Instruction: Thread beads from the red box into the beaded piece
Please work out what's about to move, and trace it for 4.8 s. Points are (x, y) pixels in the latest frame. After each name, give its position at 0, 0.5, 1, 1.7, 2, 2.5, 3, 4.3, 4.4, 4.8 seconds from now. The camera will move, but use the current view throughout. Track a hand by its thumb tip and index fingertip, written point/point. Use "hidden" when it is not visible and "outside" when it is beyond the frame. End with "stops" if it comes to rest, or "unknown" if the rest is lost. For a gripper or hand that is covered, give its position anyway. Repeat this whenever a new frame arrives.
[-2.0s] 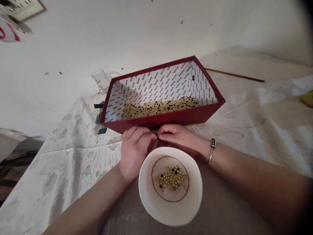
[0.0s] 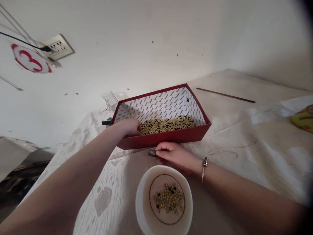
left hand: (140, 135)/(140, 133) (138, 138)/(137, 136) (138, 123)/(136, 124) (153, 157)/(155, 152) (153, 156)/(154, 152) (152, 154)/(152, 154) (152, 156)/(153, 154) (152, 156)/(152, 154) (153, 156)/(152, 155) (153, 157)/(155, 153)

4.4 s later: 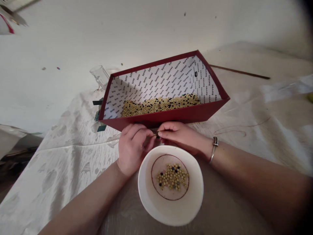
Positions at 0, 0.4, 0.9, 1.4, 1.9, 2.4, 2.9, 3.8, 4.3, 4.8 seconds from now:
left hand: (153, 137)/(152, 136) (153, 138)/(156, 134) (155, 139)/(155, 135) (153, 138)/(154, 135) (154, 137)/(155, 134) (150, 135)/(151, 134) (150, 160)/(157, 158) (140, 115)/(139, 114) (144, 126)/(144, 122) (154, 139)/(158, 133)

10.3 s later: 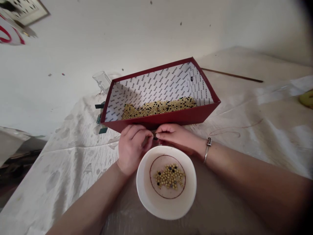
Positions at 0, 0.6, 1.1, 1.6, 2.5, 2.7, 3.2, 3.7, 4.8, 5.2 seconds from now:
left hand: (151, 137)/(152, 135) (149, 138)/(152, 137) (143, 136)/(145, 136) (138, 153)/(139, 152) (133, 133)/(124, 114) (131, 131)/(128, 117) (132, 132)/(128, 117) (133, 132)/(129, 116) (134, 121)/(135, 120) (133, 121)/(133, 121)

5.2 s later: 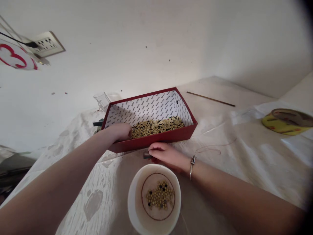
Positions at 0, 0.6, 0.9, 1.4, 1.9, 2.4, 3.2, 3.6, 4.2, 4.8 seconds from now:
left hand: (129, 139)/(129, 139) (144, 155)/(148, 150) (145, 156)/(151, 146) (146, 155)/(149, 145) (145, 155)/(146, 154) (146, 157)/(147, 155) (146, 156)/(146, 155) (145, 156)/(146, 155) (144, 155)/(148, 150) (146, 156)/(148, 154)

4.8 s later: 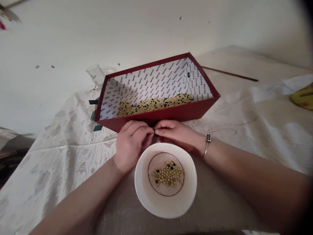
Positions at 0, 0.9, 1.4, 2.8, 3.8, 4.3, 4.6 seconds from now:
left hand: (151, 135)/(153, 132) (147, 134)/(148, 133) (143, 146)/(148, 143) (131, 119)/(127, 117) (151, 135)/(154, 130) (151, 135)/(149, 132) (150, 136)/(152, 132)

